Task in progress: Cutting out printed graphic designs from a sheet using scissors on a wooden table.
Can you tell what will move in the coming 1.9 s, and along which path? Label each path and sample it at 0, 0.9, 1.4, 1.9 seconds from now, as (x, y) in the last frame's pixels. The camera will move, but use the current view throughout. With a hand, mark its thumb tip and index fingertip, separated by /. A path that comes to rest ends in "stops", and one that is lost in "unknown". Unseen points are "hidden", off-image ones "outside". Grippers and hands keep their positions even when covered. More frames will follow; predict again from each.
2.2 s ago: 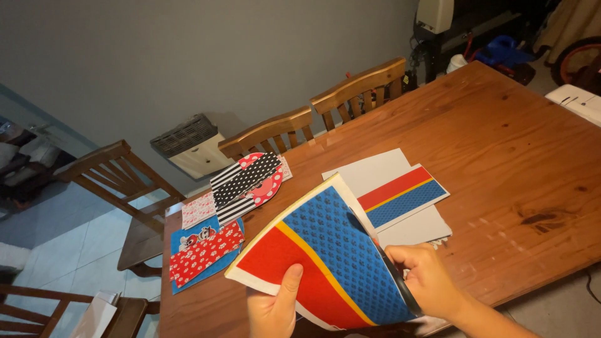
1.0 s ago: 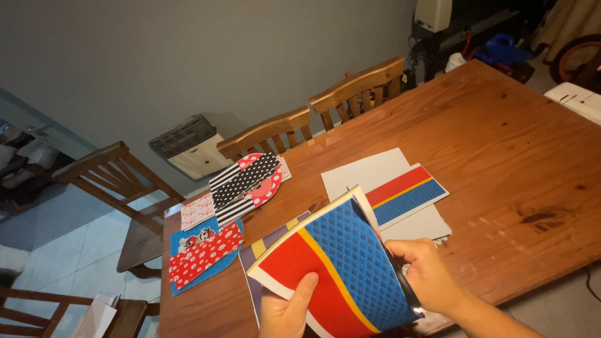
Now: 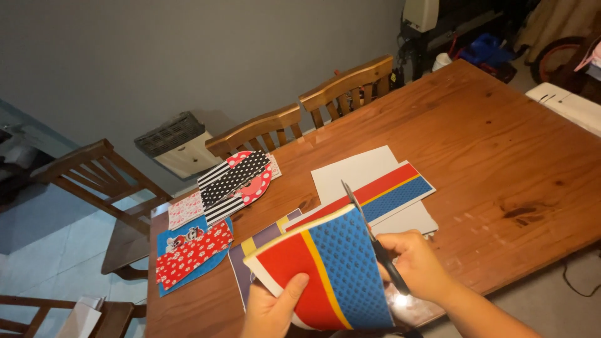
red, yellow and blue printed strip: (324, 277) (309, 230) (227, 272) (229, 280)
black-handled scissors: (376, 244) (368, 211) (353, 291) (351, 298)
left hand: (303, 276)/(298, 251) (377, 334)/(371, 274) (255, 281)/(227, 248) (260, 293)/(222, 265)
right hand: (363, 265)/(381, 269) (332, 237)/(336, 251) (345, 335)/(348, 310) (337, 336)/(349, 315)

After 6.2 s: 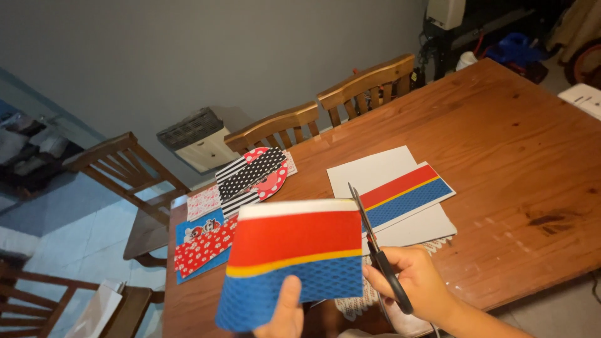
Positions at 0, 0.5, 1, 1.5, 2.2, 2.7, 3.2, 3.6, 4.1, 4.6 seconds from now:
red, yellow and blue printed strip: hidden (245, 257) (251, 264) (249, 265) (252, 268) (266, 271) (279, 270) (289, 270) (299, 272) (309, 275)
black-handled scissors: (376, 252) (389, 279) (393, 281) (396, 279) (397, 280) (394, 276) (393, 274) (391, 270) stops
right hand: (364, 269)/(386, 286) (391, 327)/(404, 303) (392, 328)/(407, 304) (395, 327)/(404, 303) (395, 315)/(428, 303) (387, 302)/(417, 300) (385, 299)/(418, 296) (383, 295)/(408, 293) (387, 291)/(411, 290) (382, 295)/(403, 291)

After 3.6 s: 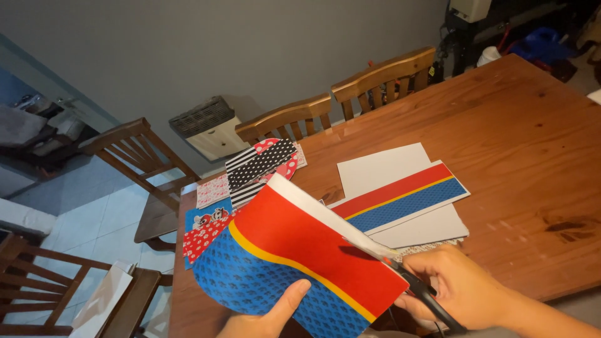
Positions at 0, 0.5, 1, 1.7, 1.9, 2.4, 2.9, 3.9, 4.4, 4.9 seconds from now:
red, yellow and blue printed strip: (299, 266) (309, 268) (318, 272) (326, 277) (321, 290) (295, 254) (303, 256) (309, 261) (319, 265) (327, 270)
left hand: (301, 284)/(289, 255) (310, 288)/(290, 255) (317, 290)/(299, 254) (329, 298)/(313, 258) (313, 288)/(305, 269) (283, 265)/(266, 231) (287, 270)/(272, 238) (305, 280)/(298, 246) (314, 284)/(304, 249) (320, 290)/(313, 257)
right hand: (394, 297)/(421, 297) (399, 293)/(424, 294) (393, 297)/(416, 294) (393, 295)/(411, 299) (395, 295)/(429, 295) (400, 296)/(435, 295) (404, 289)/(435, 295) (395, 289)/(421, 294) (391, 290)/(406, 293) (396, 284)/(410, 294)

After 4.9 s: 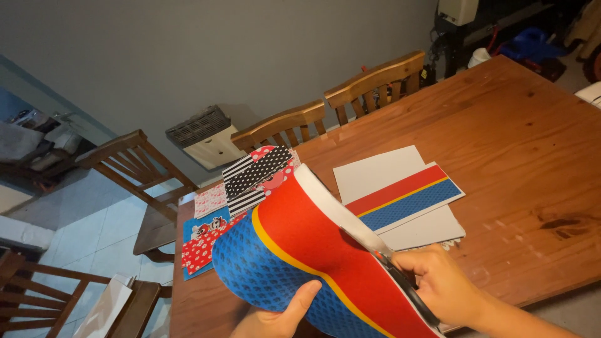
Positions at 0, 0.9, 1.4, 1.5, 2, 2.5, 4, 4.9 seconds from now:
red, yellow and blue printed strip: (319, 272) (289, 225) (288, 223) (292, 226) (293, 228) (298, 229) (280, 216) (274, 226)
black-handled scissors: (394, 274) (390, 258) (391, 259) (390, 259) (387, 257) (388, 257) (393, 261) (393, 268)
left hand: (312, 292)/(305, 260) (282, 235)/(269, 202) (282, 238)/(263, 205) (284, 242)/(265, 209) (289, 250)/(279, 224) (298, 255)/(291, 229) (277, 233)/(264, 211) (275, 246)/(262, 286)
right hand: (385, 283)/(400, 292) (398, 273)/(408, 274) (396, 272)/(412, 279) (395, 273)/(410, 278) (391, 272)/(411, 275) (384, 275)/(400, 278) (383, 279)/(391, 279) (378, 285)/(399, 289)

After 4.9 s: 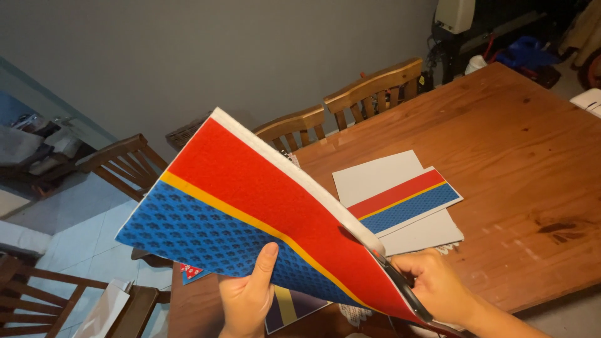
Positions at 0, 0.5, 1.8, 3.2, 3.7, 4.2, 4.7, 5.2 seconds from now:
red, yellow and blue printed strip: (272, 230) (280, 234) (305, 247) (321, 258) (327, 263) (332, 263) (337, 266) (339, 270)
left hand: (273, 250)/(259, 290) (280, 256)/(267, 296) (307, 266)/(300, 246) (295, 253)/(291, 253) (302, 256)/(299, 248) (310, 259)/(306, 247) (316, 262)/(295, 240) (322, 267)/(308, 246)
right hand: (375, 289)/(396, 293) (376, 286)/(387, 291) (384, 279)/(395, 282) (371, 274)/(381, 280) (376, 271)/(385, 279) (373, 268)/(376, 273) (372, 265)/(370, 267) (370, 266)/(369, 266)

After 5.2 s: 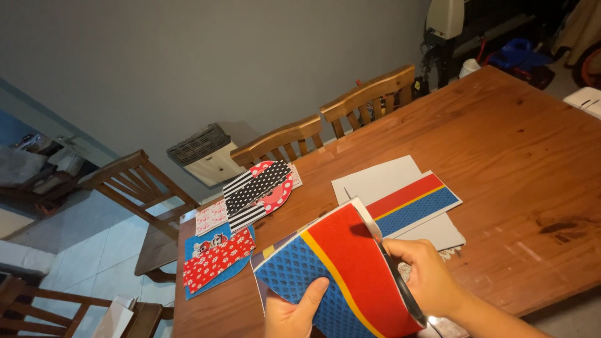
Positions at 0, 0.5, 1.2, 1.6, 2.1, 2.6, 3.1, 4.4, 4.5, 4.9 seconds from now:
red, yellow and blue printed strip: (340, 280) (344, 284) (351, 293) (263, 305) outside (256, 300) (227, 250) stops
black-handled scissors: (392, 269) (390, 261) (391, 250) (396, 306) (402, 288) (330, 237) (323, 231) (355, 253) (357, 254) (322, 283)
red, yellow and blue printed strip with white border: (411, 204) (411, 204) (411, 204) (411, 204) (411, 204) (411, 204) (322, 214) (358, 215) (359, 216) (331, 273)
left hand: (322, 277)/(308, 256) (328, 283)/(316, 264) (332, 289)/(323, 265) (206, 301)/(202, 299) outside outside/(172, 337) (256, 295)/(244, 283) unknown
right hand: (370, 275)/(369, 274) (369, 275)/(367, 271) (389, 276)/(396, 277) (383, 324)/(382, 310) (388, 299)/(395, 297) (321, 253)/(326, 251) (320, 237)/(333, 230) (372, 256)/(363, 241) (372, 254)/(366, 242) (344, 283)/(341, 278)

